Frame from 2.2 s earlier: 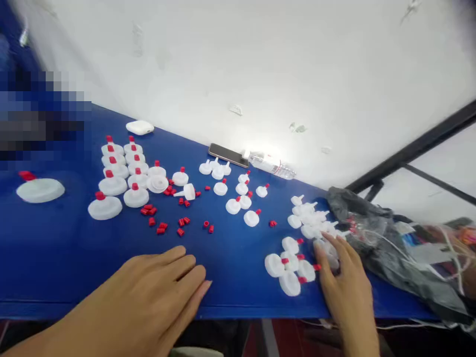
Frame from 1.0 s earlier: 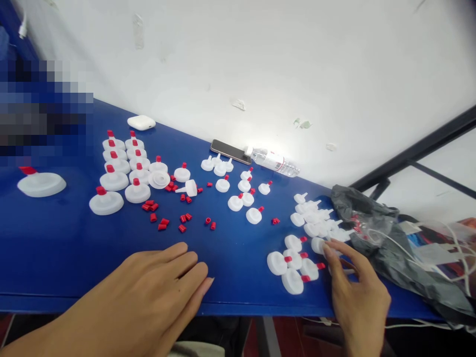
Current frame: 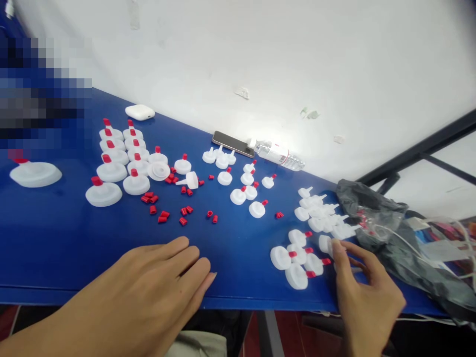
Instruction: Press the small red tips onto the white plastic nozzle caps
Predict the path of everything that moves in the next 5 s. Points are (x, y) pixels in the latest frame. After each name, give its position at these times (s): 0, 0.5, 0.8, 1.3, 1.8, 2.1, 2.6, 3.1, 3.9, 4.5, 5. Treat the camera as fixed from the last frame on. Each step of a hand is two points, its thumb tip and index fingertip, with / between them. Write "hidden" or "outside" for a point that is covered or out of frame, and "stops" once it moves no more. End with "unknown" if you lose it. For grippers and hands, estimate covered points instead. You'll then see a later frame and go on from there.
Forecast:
white plastic nozzle cap: (325, 244) (325, 250) (327, 251) (328, 253) (324, 252) (321, 251) (322, 251) (312, 247) (296, 241) stops
left hand: (202, 291)/(210, 284) (207, 282)/(203, 292) (208, 280)/(203, 294) (208, 294)/(211, 280) (200, 289)/(210, 285) (206, 289)/(206, 292) (209, 291)/(206, 294) (216, 294)/(218, 276) (207, 288)/(207, 290) (205, 279)/(201, 292) (206, 280)/(201, 293)

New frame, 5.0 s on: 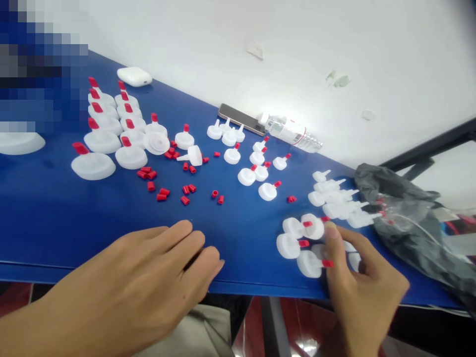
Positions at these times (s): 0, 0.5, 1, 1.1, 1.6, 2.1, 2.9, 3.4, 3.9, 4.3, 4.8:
white plastic nozzle cap: (312, 227) (313, 227) (314, 227) (315, 227) (313, 227) (313, 227) (317, 236) (304, 245) (298, 239) (301, 239) (303, 239)
left hand: (210, 265)/(204, 276) (206, 265)/(195, 284) (208, 267)/(199, 280) (209, 268)/(199, 280) (212, 266)/(201, 281) (206, 260)/(202, 278) (188, 255)/(228, 240) (191, 253)/(230, 236) (188, 257)/(227, 243) (195, 264)/(226, 243) (204, 277)/(221, 250)
right hand: (324, 225)/(319, 232) (325, 225)/(320, 231) (326, 227)/(323, 232) (326, 227)/(322, 231) (324, 225)/(321, 230) (328, 224)/(322, 228) (337, 230)/(323, 238) (318, 237)/(309, 243) (311, 233)/(305, 242) (315, 232)/(306, 243) (316, 233)/(310, 241)

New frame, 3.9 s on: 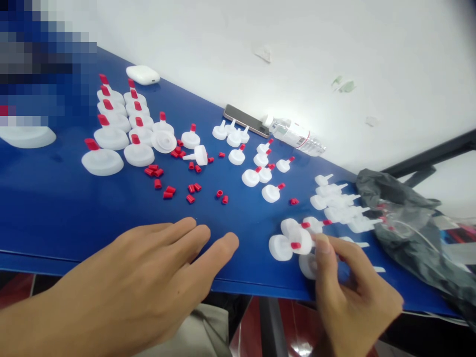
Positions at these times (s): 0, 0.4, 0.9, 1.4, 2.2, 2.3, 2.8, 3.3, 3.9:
left hand: (192, 255)/(231, 243) (199, 262)/(230, 242) (208, 275)/(225, 249) (203, 276)/(228, 254) (208, 272)/(222, 259) (205, 271)/(221, 257) (206, 267)/(225, 254) stops

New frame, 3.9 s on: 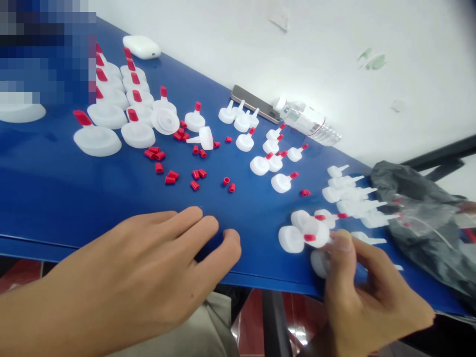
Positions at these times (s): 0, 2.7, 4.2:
white plastic nozzle cap: (317, 234) (345, 223) (338, 222)
left hand: (213, 258)/(233, 244) (188, 239)/(241, 212) (181, 187)/(214, 195)
right hand: (334, 232)/(322, 237) (342, 226)/(355, 237) (342, 228)/(344, 234)

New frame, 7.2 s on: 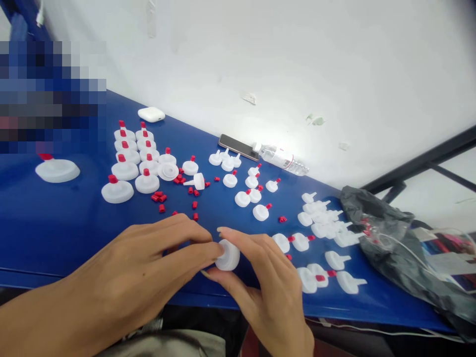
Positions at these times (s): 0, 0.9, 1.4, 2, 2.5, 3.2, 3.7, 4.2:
white plastic nozzle cap: (227, 255) (217, 251) (210, 279) (208, 280) (211, 276) (215, 269) (239, 274) (341, 234)
small red tip: hidden hidden (207, 291) (206, 290) (206, 293) (213, 292) (235, 271) (348, 229)
left hand: (189, 254)/(215, 258) (184, 266)/(222, 267) (201, 285)/(231, 267) (207, 290)/(225, 259) (191, 288)/(225, 263) (203, 298)/(229, 242) (187, 264)/(207, 232) (193, 258)/(205, 241)
right hand: (209, 267)/(215, 235) (203, 296)/(204, 247) (194, 294)/(187, 259) (196, 282)/(189, 259) (186, 305)/(188, 268) (202, 312)/(195, 241) (219, 272)/(223, 251) (330, 233)/(332, 229)

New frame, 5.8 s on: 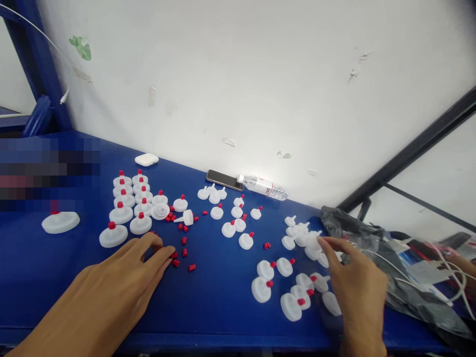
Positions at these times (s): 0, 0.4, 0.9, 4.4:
white plastic nozzle cap: (314, 242) (242, 281) (210, 286) hidden
left hand: (143, 263)/(169, 254) (141, 271)/(178, 247) (172, 291)/(192, 273) unknown
right hand: (322, 234)/(319, 244) (260, 275)/(247, 281) (191, 289)/(197, 286) unknown

